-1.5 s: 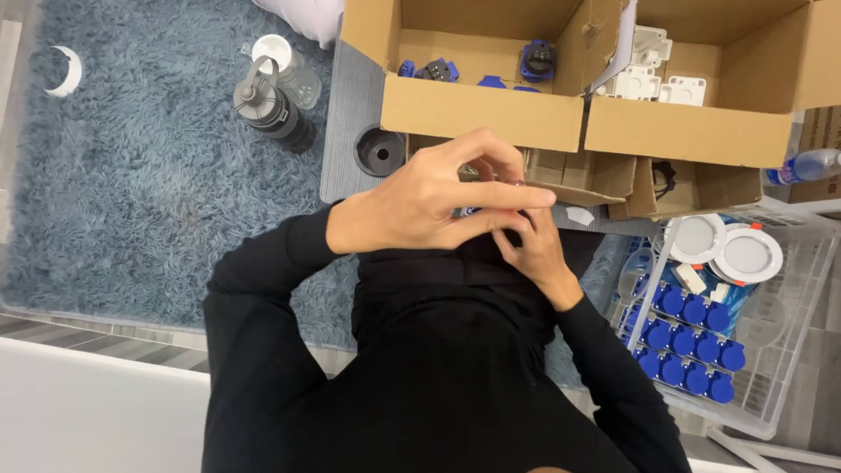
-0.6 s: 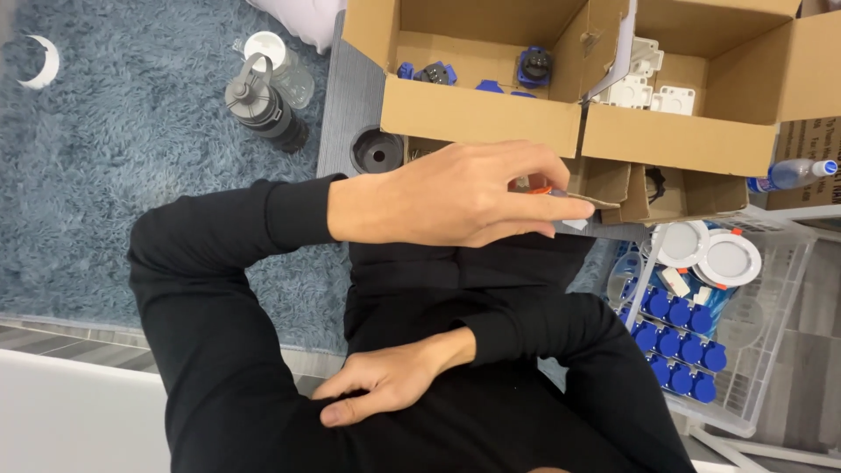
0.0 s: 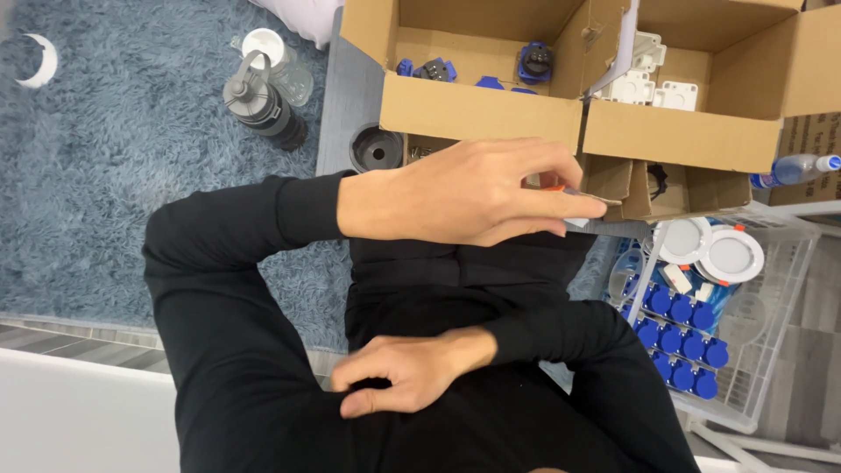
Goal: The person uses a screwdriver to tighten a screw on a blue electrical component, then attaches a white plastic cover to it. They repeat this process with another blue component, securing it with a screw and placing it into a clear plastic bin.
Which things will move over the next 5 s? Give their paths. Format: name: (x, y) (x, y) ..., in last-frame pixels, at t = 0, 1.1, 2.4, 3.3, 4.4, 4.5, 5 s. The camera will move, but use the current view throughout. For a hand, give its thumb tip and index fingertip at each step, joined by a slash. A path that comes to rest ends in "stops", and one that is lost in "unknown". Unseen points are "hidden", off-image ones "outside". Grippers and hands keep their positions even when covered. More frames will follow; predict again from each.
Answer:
orange-handled screwdriver: (557, 189) (509, 216) (504, 213) (511, 210) (506, 212) (507, 209) (501, 216)
left hand: (557, 226)/(595, 211) (521, 227)/(545, 192) (522, 222)/(542, 185) (501, 202)/(542, 186) (516, 223)/(538, 189) (503, 210)/(537, 187) (527, 239)/(546, 193)
right hand: (349, 412)/(361, 402) (514, 249)/(529, 242) (467, 215)/(490, 211) (477, 220)/(494, 217) (473, 217)/(491, 215) (475, 219)/(492, 214) (460, 200)/(476, 189)

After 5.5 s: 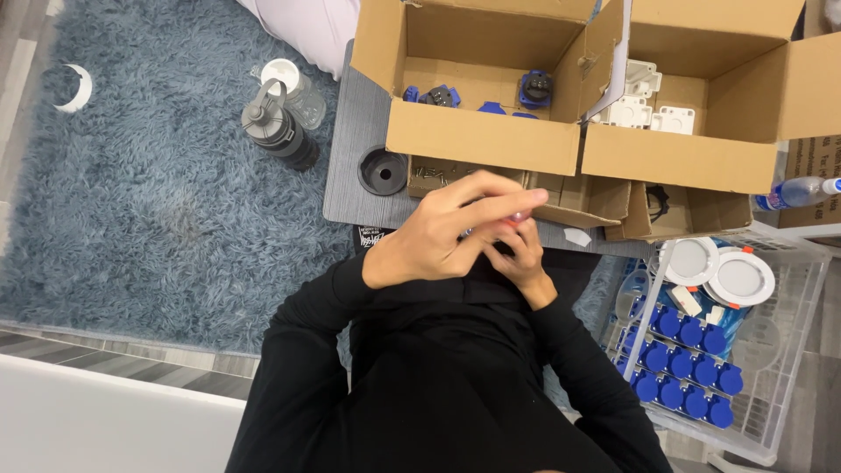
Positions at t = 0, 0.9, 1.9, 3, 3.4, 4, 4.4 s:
orange-handled screwdriver: (513, 221) (518, 224) (524, 237) (521, 235) (519, 234) (514, 222) (515, 230)
left hand: (511, 226)/(539, 197) (502, 218)/(546, 202) (521, 240)/(546, 215) (511, 234)/(544, 220) (507, 236)/(542, 218) (509, 231)/(539, 205) (519, 237)/(540, 204)

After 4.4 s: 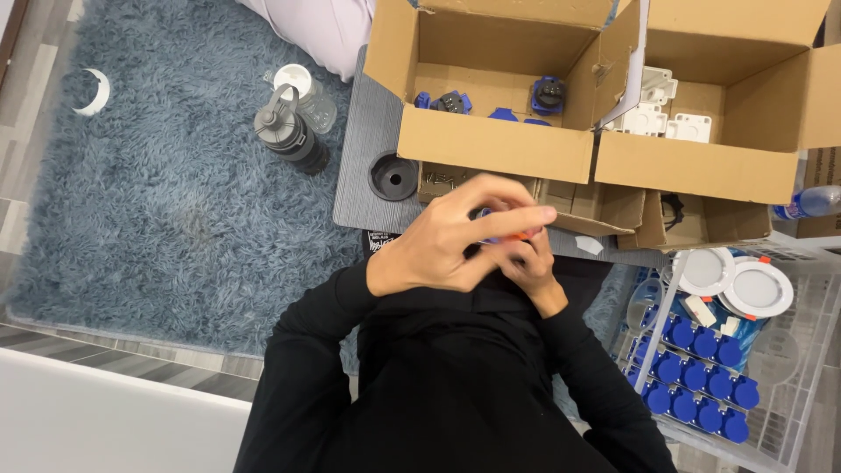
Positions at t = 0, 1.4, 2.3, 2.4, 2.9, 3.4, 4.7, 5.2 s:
orange-handled screwdriver: (523, 235) (527, 226) (518, 232) (516, 237) (428, 191) (437, 178) (426, 229) (427, 228)
blue lidded socket: (489, 225) hidden hidden hidden (502, 229) stops
left hand: (527, 243)/(549, 210) (520, 235)/(548, 199) (513, 232)/(543, 201) (519, 241)/(546, 206) (471, 215)/(413, 169) (467, 184)/(420, 165) (459, 245)/(369, 198) (461, 245)/(375, 197)
right hand: (481, 235)/(498, 228) (495, 242)/(509, 239) (497, 247)/(512, 243) (494, 250)/(521, 244) (494, 248)/(510, 237) (494, 250)/(511, 239) (536, 250)/(543, 239) (546, 252)/(557, 254)

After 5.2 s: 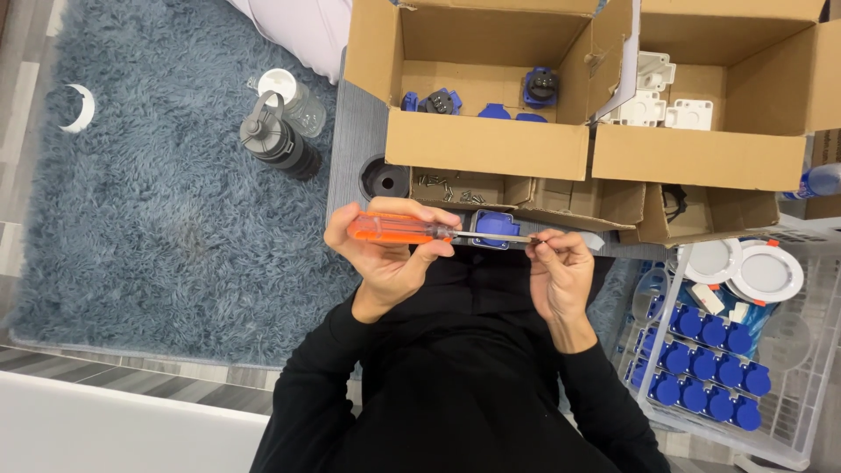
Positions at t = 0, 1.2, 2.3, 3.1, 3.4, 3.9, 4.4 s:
orange-handled screwdriver: (413, 231) (383, 211) (457, 180) (493, 192) (506, 190) (496, 185) (496, 180)
small metal screw: (535, 240) (498, 219) hidden hidden hidden hidden hidden
left hand: (450, 246)/(355, 202) (416, 220)/(309, 182) (479, 202)/(457, 146) (519, 206)/(529, 167) (507, 187)/(534, 163) (517, 211)/(525, 151) (520, 201)/(524, 145)
right hand: (541, 243)/(552, 244) (484, 243)/(492, 237) (478, 243)/(478, 239) (474, 243)/(477, 243) stops

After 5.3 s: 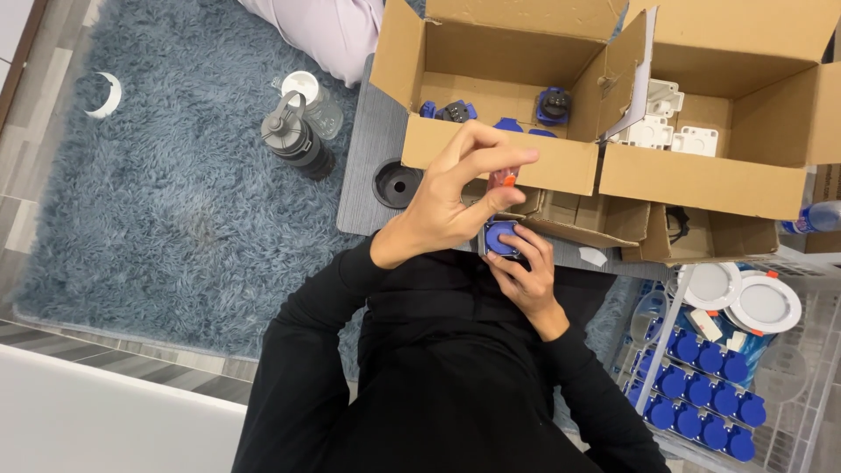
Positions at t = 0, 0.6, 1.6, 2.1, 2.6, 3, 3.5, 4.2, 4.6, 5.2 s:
orange-handled screwdriver: (503, 180) (510, 180) (508, 194) (518, 188) (512, 195) (513, 197) (515, 188) (506, 189) (510, 194) (517, 194)
left hand: (518, 195)/(535, 149) (521, 190)/(541, 152) (500, 178)/(540, 161) (516, 188)/(547, 160) (533, 211)/(548, 172) (533, 217)/(548, 170) (516, 192)/(546, 173) (524, 203)/(539, 164) (528, 209)/(538, 170) (510, 174)/(554, 166)

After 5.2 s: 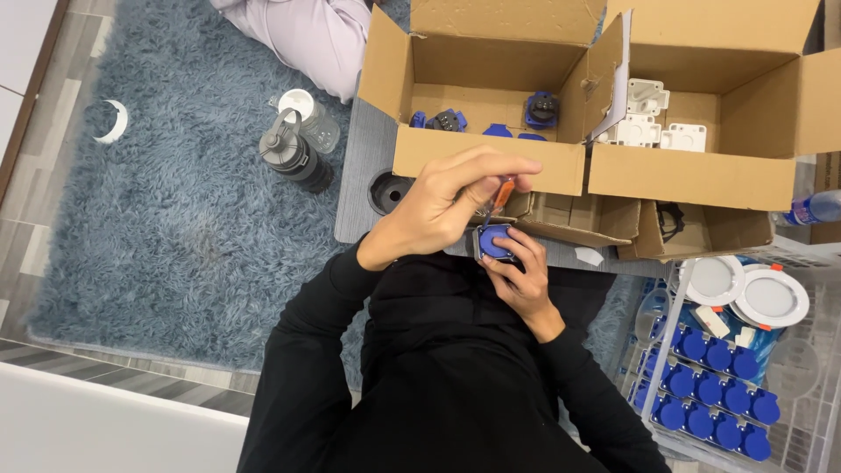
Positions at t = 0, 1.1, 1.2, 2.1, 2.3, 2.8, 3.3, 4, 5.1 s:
left hand: (494, 176)/(536, 167) (489, 177)/(527, 149) (487, 177)/(528, 162) (512, 193)/(531, 162) (510, 190)/(530, 155) (505, 188)/(533, 160) (526, 206)/(537, 166) (527, 211)/(541, 170) (525, 212)/(545, 176)

